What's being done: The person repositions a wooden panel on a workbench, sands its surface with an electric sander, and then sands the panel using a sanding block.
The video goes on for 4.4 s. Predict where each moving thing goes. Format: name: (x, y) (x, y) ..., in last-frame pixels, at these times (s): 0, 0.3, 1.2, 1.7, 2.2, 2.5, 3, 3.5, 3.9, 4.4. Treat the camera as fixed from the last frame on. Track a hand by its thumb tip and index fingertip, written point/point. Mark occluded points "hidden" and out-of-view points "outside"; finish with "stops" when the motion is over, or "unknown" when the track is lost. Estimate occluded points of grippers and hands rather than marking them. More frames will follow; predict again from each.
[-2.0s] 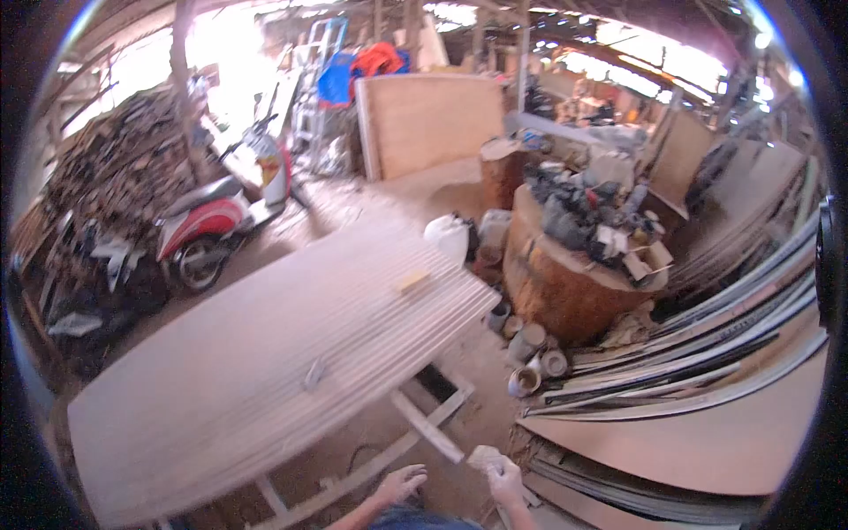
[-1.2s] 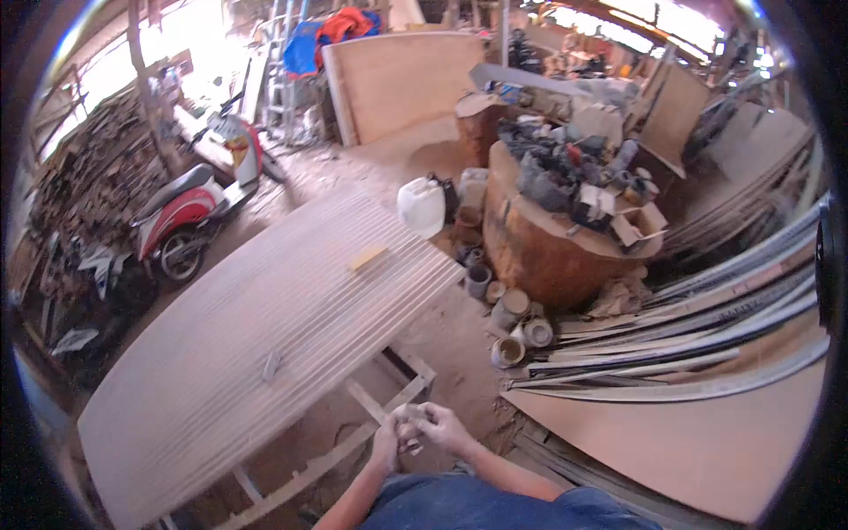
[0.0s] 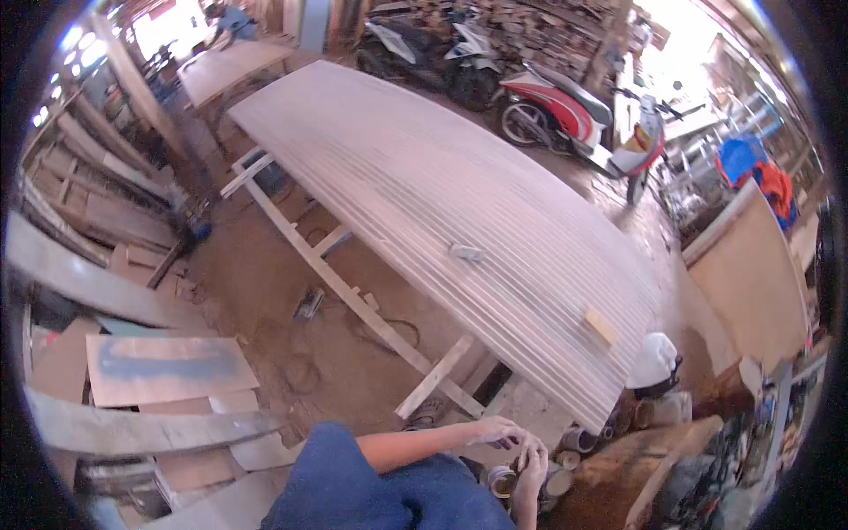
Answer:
small crumpled rag: (519, 445) (512, 406) (532, 423) (548, 405) (571, 329) stops
left hand: (522, 430)/(524, 434) (502, 394)/(502, 409) (542, 432)/(543, 428) (549, 417)/(537, 410) (504, 405)/(501, 401) (484, 394)/(482, 391) (544, 401)/(541, 400) (412, 435)/(415, 433) (306, 400)/(312, 398) (300, 283)/(308, 285)
right hand: (531, 450)/(533, 443) (506, 412)/(519, 394) (537, 441)/(539, 421) (563, 418)/(563, 399) (591, 399)/(617, 394) (593, 406)/(604, 413) (593, 409)/(592, 405) (529, 417)/(550, 403) (414, 392)/(427, 391) (428, 404)/(441, 409)

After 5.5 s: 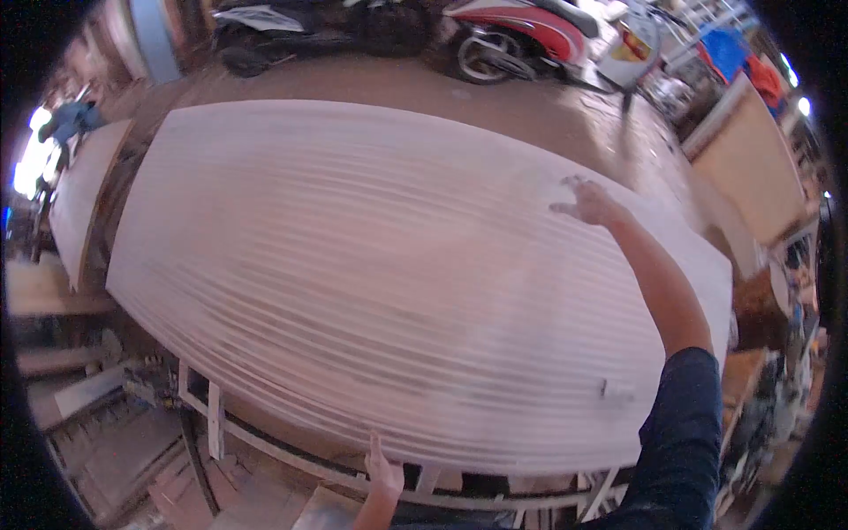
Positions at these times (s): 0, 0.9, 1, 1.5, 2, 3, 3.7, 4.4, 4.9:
large grooved wooden panel: (378, 272) (349, 304) (349, 314) (362, 370) (372, 392) (447, 400) (529, 369) stops
left hand: (372, 435)/(376, 429) (345, 454)/(354, 458) (337, 462)/(347, 458) (323, 506)/(343, 498) (332, 526)/(351, 517) (366, 461)/(374, 463) outside/(394, 529) outside/(362, 513) outside/(407, 524)
right hand: (555, 217)/(564, 190) (535, 192)/(535, 183) (543, 202)/(539, 191) (552, 245)/(563, 251) (548, 261)/(567, 256) (488, 321)/(520, 312) outside outside outside

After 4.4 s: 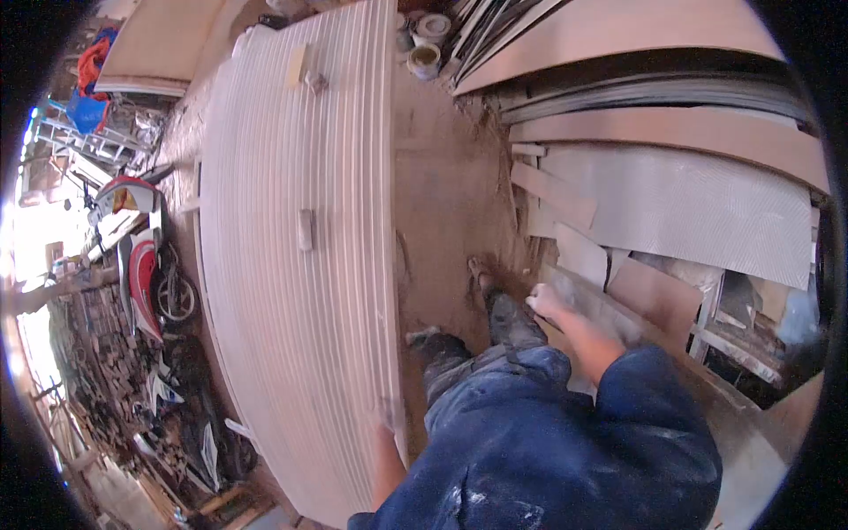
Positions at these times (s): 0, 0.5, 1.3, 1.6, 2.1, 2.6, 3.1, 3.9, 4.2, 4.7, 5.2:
blue electric sander: hidden (423, 347) (432, 344) (472, 379) (494, 456) outside outside (428, 251) (423, 221) (422, 80) (420, 123)
left hand: (377, 391)/(383, 397) (375, 396)/(342, 380) (379, 390)/(354, 376) (374, 396)/(350, 383) (379, 395)/(359, 381) (498, 499)/(501, 490) (455, 508)/(444, 511) (370, 115)/(363, 93) (375, 71)/(371, 54) stops
right hand: (524, 299)/(533, 296) (495, 329)/(501, 324) (430, 356)/(435, 352) (463, 390)/(470, 377) (501, 417)/(504, 407) (510, 481)/(517, 464) (460, 490)/(483, 474) (433, 267)/(450, 246) (431, 244)/(450, 225) (424, 88)/(445, 86) (424, 135)/(447, 116)

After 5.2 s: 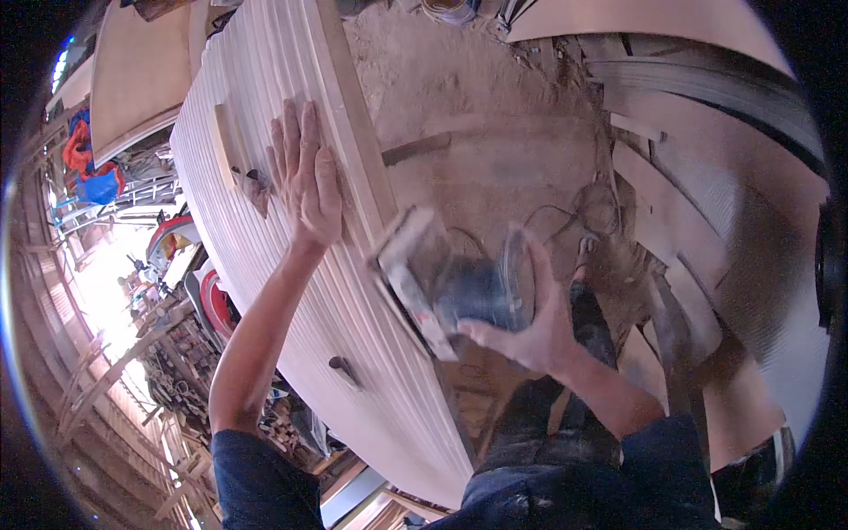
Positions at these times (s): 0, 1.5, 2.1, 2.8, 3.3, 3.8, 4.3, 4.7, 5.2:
blue electric sander: (457, 289) (482, 387) (463, 298) outside outside (374, 28) outside outside (446, 268)
right hand: (469, 327)/(518, 229) (489, 423)/(524, 348) (469, 345)/(518, 248) outside outside (389, 48)/outside outside outside (452, 303)/(510, 193)

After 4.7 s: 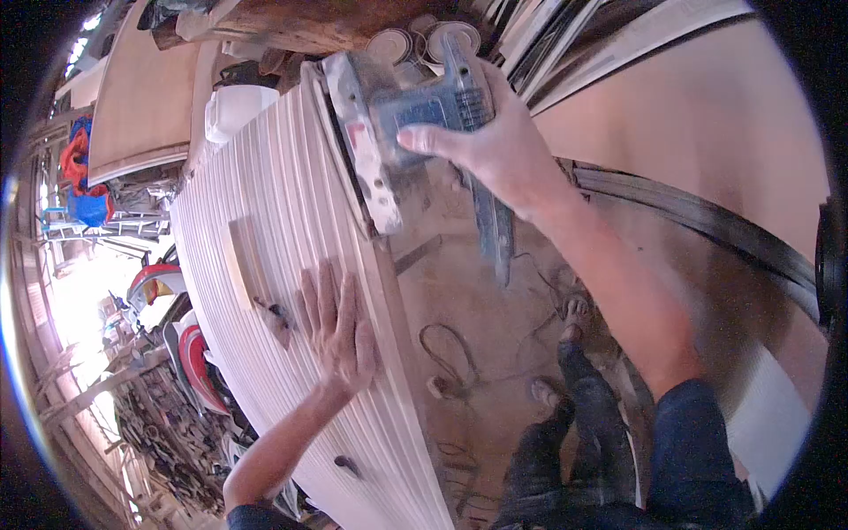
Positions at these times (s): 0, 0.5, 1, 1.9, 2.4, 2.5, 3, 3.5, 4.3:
blue electric sander: (411, 132) (461, 421) (482, 508) (475, 501) (474, 505) (476, 512) (469, 475) outside (476, 495)
left hand: (364, 322)/(347, 271) (363, 330)/(346, 284) (425, 506)/(416, 490) (432, 513)/(423, 496) stops
right hand: (411, 138)/(450, 79) (465, 446)/(514, 366) (480, 525)/(512, 486) (480, 517)/(511, 469) (480, 522)/(514, 477) (479, 522)/(514, 481) (469, 491)/(512, 446) outside/(506, 514) (479, 507)/(495, 482)

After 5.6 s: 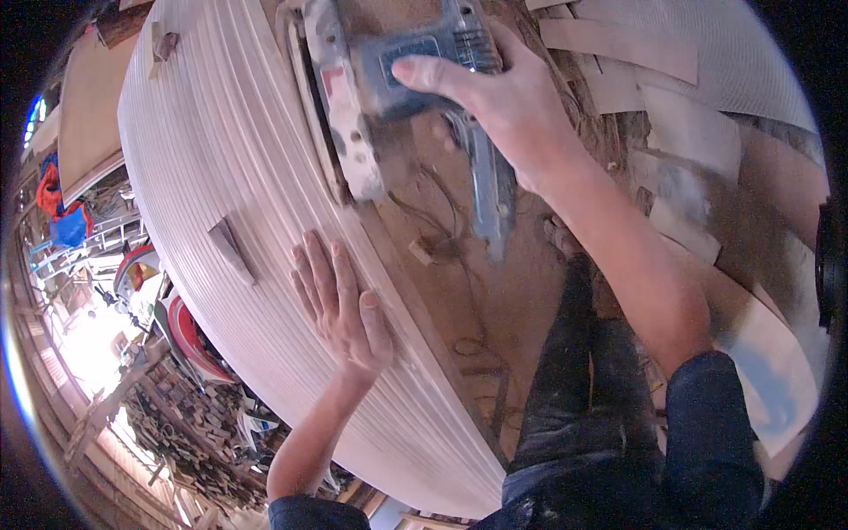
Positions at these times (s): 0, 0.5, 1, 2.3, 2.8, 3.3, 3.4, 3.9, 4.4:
blue electric sander: (398, 82) (568, 326) (648, 325) (519, 378) (502, 325) (542, 447) (546, 456) (544, 449) (538, 408)
left hand: (365, 295)/(333, 242) (383, 290)/(386, 246) (383, 298)/(382, 271) (445, 400)/(425, 369) (442, 401)/(425, 372) (453, 410)/(437, 388) (446, 406)/(432, 385) (446, 401)/(429, 378) (459, 410)/(443, 383)
right hand: (405, 75)/(438, 55) (591, 332)/(607, 279) (663, 335)/(673, 309) (536, 393)/(545, 340) (514, 338)/(518, 298) (549, 458)/(562, 429) (551, 467)/(563, 440) (551, 463)/(564, 433) (547, 417)/(556, 385)

